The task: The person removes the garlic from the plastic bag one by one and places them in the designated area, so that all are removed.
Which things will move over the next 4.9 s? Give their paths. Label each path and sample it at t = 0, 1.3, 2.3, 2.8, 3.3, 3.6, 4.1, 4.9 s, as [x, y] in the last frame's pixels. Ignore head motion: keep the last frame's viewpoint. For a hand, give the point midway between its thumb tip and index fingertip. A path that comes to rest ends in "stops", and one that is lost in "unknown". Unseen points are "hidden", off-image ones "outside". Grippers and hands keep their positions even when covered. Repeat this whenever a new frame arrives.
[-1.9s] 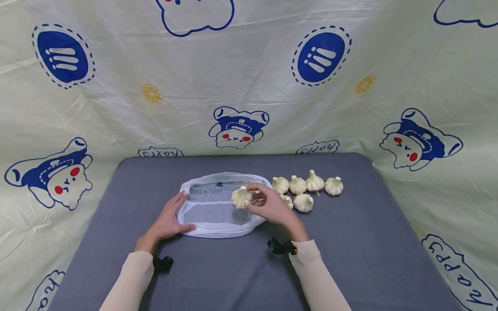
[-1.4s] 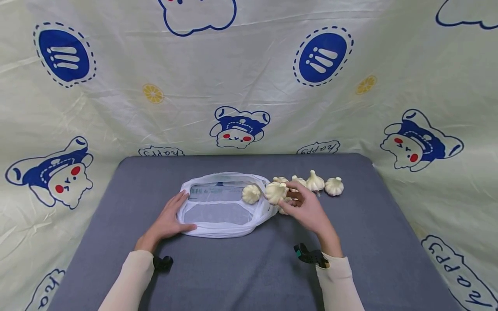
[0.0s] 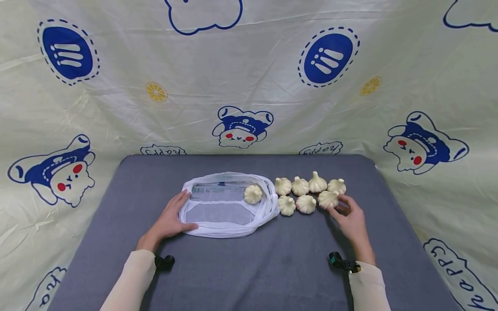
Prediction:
white garlic bulb: [253, 194] [253, 194] [253, 194] [253, 194] [253, 194] [253, 194] [243, 196] [238, 197]
right hand: [340, 200] [336, 202] [338, 193] [310, 185] [271, 188] [259, 192] [248, 197] [245, 192]

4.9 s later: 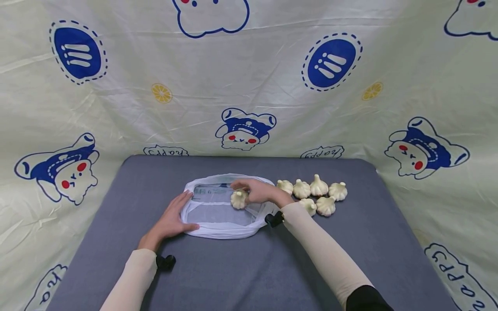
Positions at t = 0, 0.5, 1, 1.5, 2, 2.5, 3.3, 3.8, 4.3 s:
white garlic bulb: [240, 199] [236, 200] [233, 201] [233, 198] [236, 198] [244, 196] [272, 192] [295, 189] [321, 188]
right hand: [247, 194] [245, 198] [243, 199] [244, 196] [248, 196] [256, 195] [285, 191] [308, 189] [334, 189]

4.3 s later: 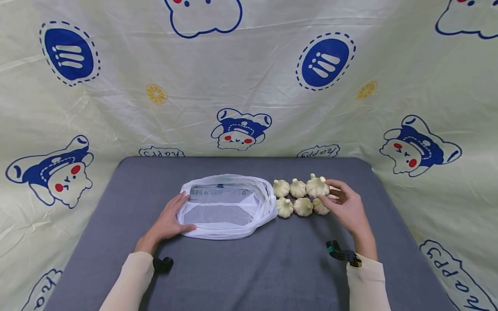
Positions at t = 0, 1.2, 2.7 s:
white garlic bulb: [317, 187] [345, 202] [341, 203]
right hand: [329, 188] [356, 201] [351, 203]

